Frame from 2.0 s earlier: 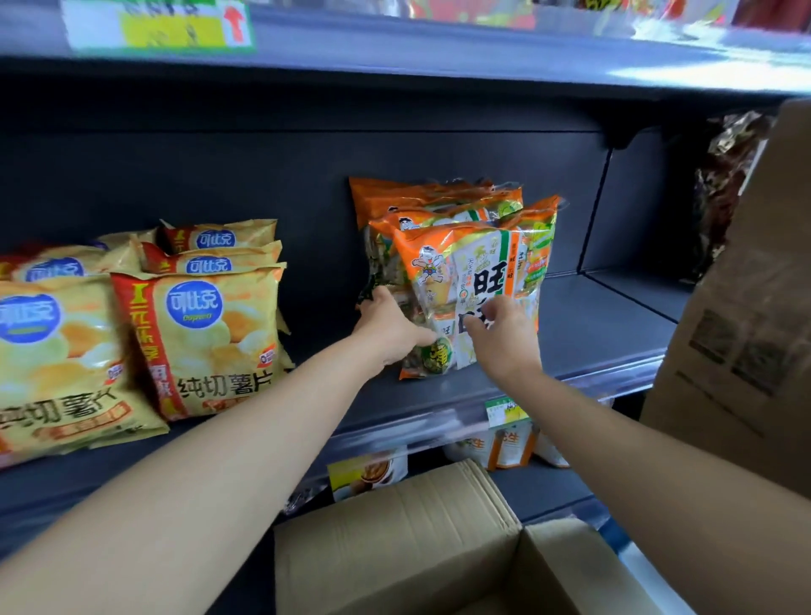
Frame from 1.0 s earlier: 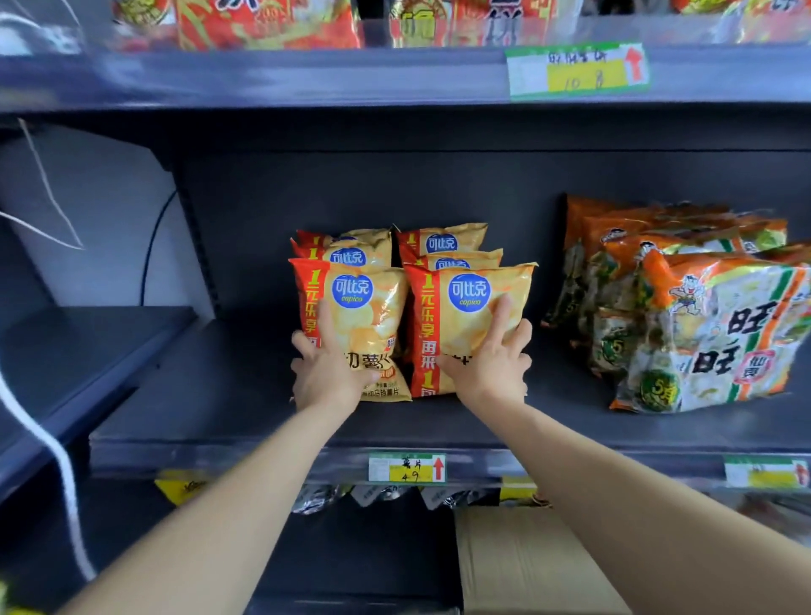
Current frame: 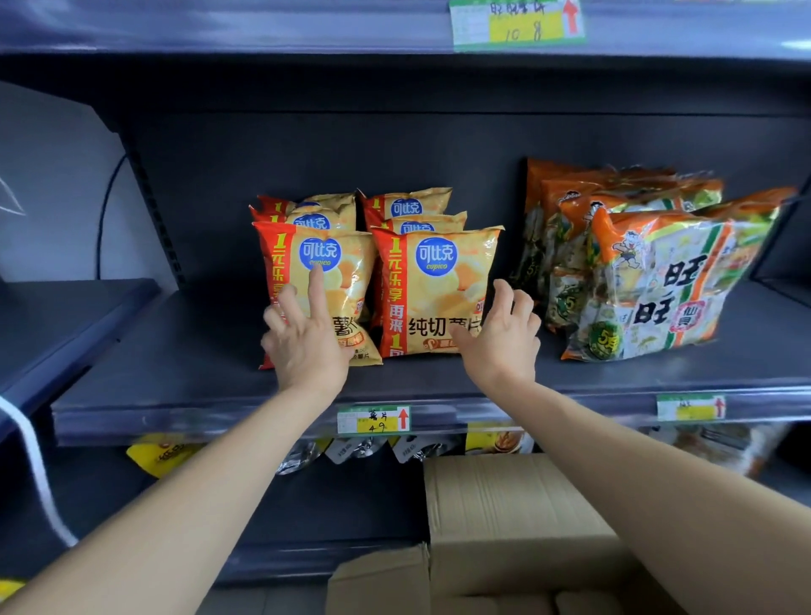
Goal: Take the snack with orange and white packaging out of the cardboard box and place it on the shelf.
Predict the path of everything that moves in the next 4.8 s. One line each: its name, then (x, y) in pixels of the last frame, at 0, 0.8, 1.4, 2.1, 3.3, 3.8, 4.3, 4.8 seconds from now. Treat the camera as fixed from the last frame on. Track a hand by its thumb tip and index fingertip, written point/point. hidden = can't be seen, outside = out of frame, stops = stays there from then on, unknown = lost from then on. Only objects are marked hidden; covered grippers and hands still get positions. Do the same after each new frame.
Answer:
orange and white snack bag: (665, 281) (679, 278) (641, 293) stops
yellow potato chip bag: (317, 294) (320, 295) (318, 288) (313, 288) (305, 260) stops
yellow potato chip bag: (433, 289) (436, 288) (436, 290) (437, 290) (441, 315) stops
left hand: (350, 345)/(312, 267) (443, 340)/(448, 303) (332, 355)/(348, 352) (328, 333)/(343, 334) outside outside outside outside
right hand: (455, 320)/(500, 278) (564, 329)/(599, 305) (418, 369)/(412, 332) (421, 329)/(409, 310) outside outside outside outside

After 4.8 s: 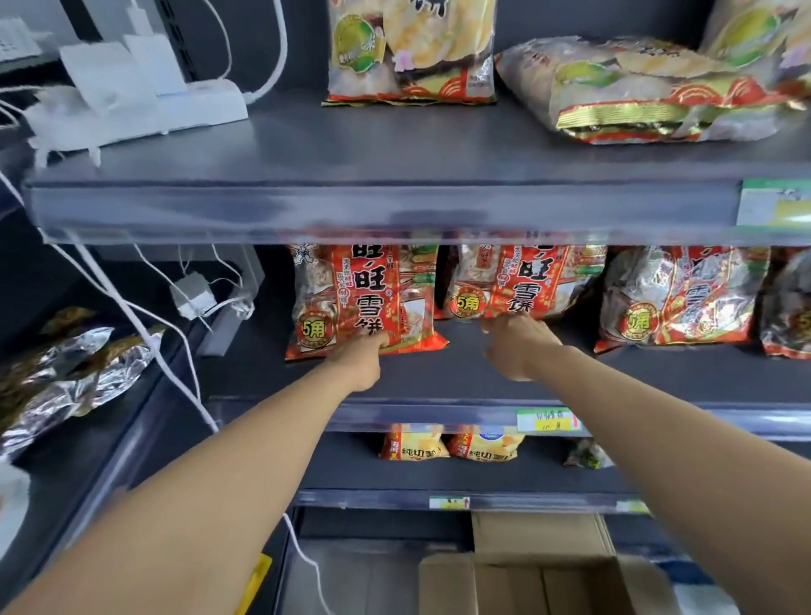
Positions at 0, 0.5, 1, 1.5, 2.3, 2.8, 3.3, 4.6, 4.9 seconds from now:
red rice cracker bag: (522, 279) (523, 280) (520, 282) (520, 282) (544, 284) stops
red rice cracker bag: (682, 294) (682, 294) (682, 294) (682, 294) (695, 289) (708, 283) (717, 280) stops
red rice cracker bag: (789, 307) (789, 307) (789, 307) (789, 307) (789, 307) (789, 307) outside outside outside
left hand: (366, 360)/(388, 341) (363, 333)/(381, 320) (369, 325)/(383, 313) (444, 329)/(454, 316) (628, 341)/(638, 311) (658, 313)/(664, 292) (776, 349)/(781, 328) (788, 363)/(789, 329) (771, 361)/(776, 325)
right hand: (498, 346)/(485, 324) (503, 324)/(487, 288) (504, 311)/(492, 280) (540, 328)/(532, 307) (708, 351)/(672, 320) (775, 317)/(751, 309) outside outside outside/(810, 317)

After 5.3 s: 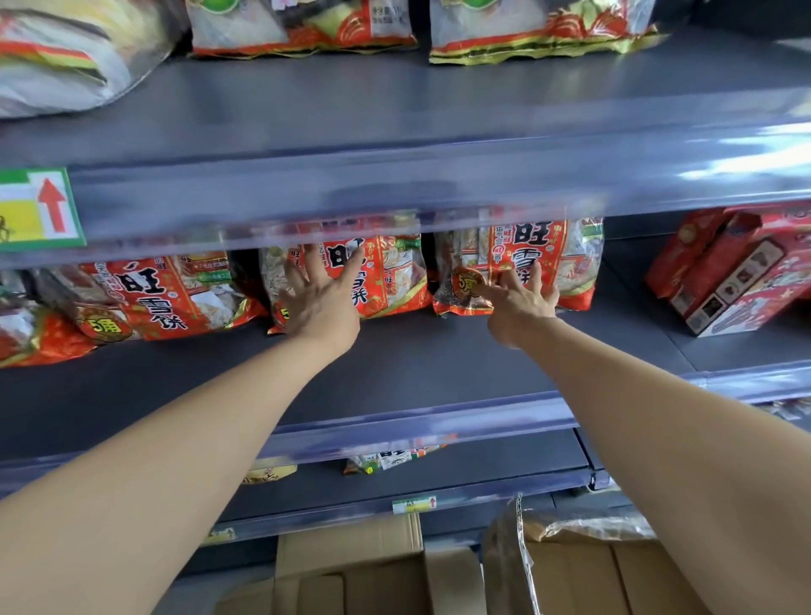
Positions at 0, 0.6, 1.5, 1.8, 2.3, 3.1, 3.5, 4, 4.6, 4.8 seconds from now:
red rice cracker bag: (346, 270) (345, 271) (315, 292) stops
red rice cracker bag: (520, 261) (520, 261) (462, 291) stops
large gold-edged rice cracker bag: (82, 53) (82, 53) (82, 53) (82, 53) (77, 60) outside outside outside outside outside
left hand: (336, 305)/(354, 242) (336, 308)/(353, 254) (198, 390)/(239, 311) outside outside outside outside outside outside outside
right hand: (510, 319)/(472, 286) (506, 326)/(478, 284) (252, 351)/(234, 315) outside outside outside outside (25, 49)/(31, 52) outside outside

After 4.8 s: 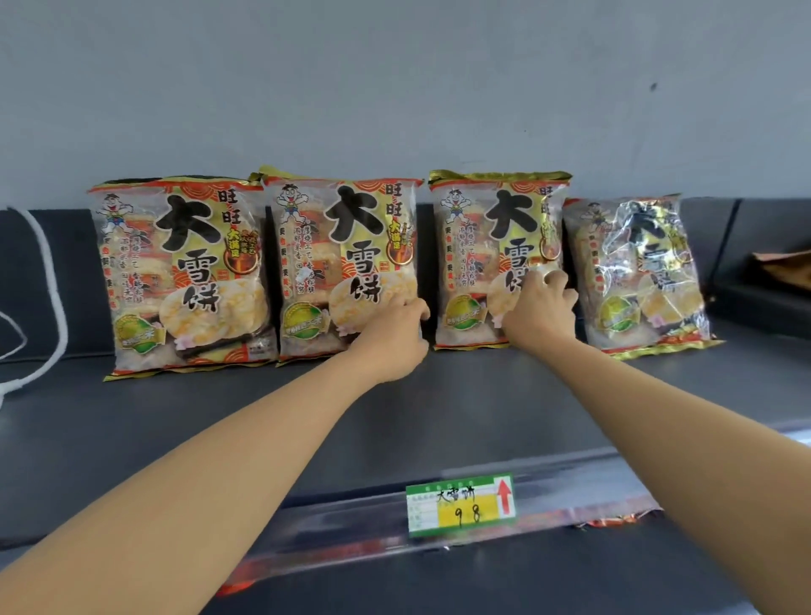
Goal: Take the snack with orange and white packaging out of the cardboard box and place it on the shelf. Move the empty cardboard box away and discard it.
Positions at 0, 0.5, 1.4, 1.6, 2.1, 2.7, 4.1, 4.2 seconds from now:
large gold-edged rice cracker bag: (637, 275) (637, 275) (639, 257) (643, 257) (676, 260) (676, 260) hidden hidden
left hand: (423, 332)/(427, 310) (479, 340)/(479, 310) (544, 353)/(537, 330) (553, 355)/(544, 327) (555, 356)/(545, 324) (633, 452)/(623, 399) outside outside
right hand: (515, 313)/(530, 281) (558, 307)/(566, 280) (627, 326)/(659, 270) (639, 327)/(662, 270) (585, 323)/(577, 317) (694, 436)/(668, 418) outside outside

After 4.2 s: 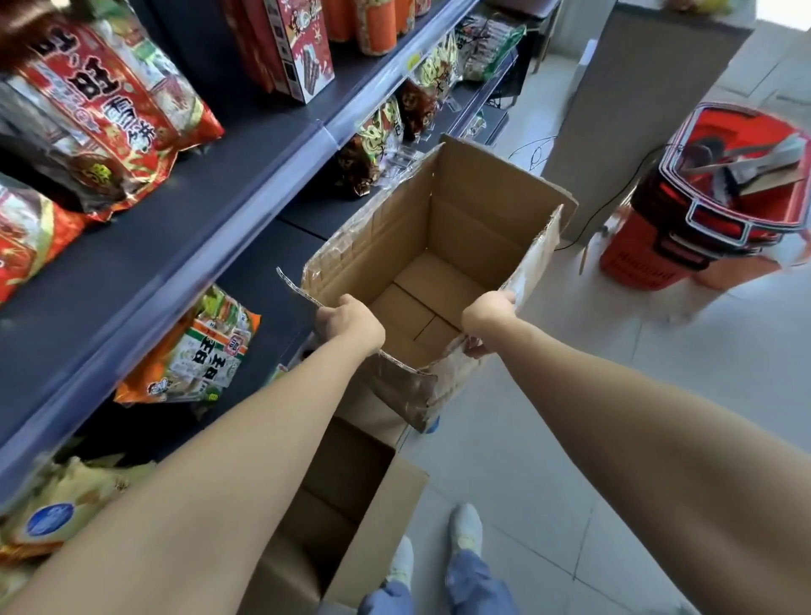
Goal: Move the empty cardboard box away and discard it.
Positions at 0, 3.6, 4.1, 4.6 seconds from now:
large worn cardboard box: (431, 281) outside outside outside
left hand: (360, 340)/(335, 299) outside outside outside

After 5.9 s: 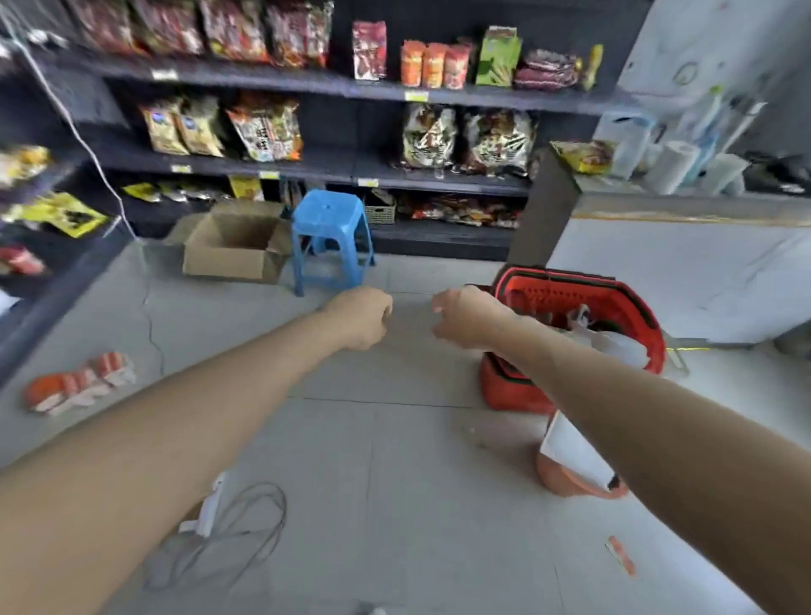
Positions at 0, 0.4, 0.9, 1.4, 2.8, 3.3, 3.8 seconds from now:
smaller clean cardboard box: (232, 242) (232, 242) (232, 242) (232, 242) hidden (193, 208) (163, 135)
left hand: (384, 325)/(388, 318) (283, 246)/(282, 246) (213, 187)/(215, 187) (205, 164)/(208, 167) unknown
right hand: (437, 324)/(436, 312) (326, 233)/(327, 230) (260, 175)/(263, 176) (242, 151)/(244, 147) unknown

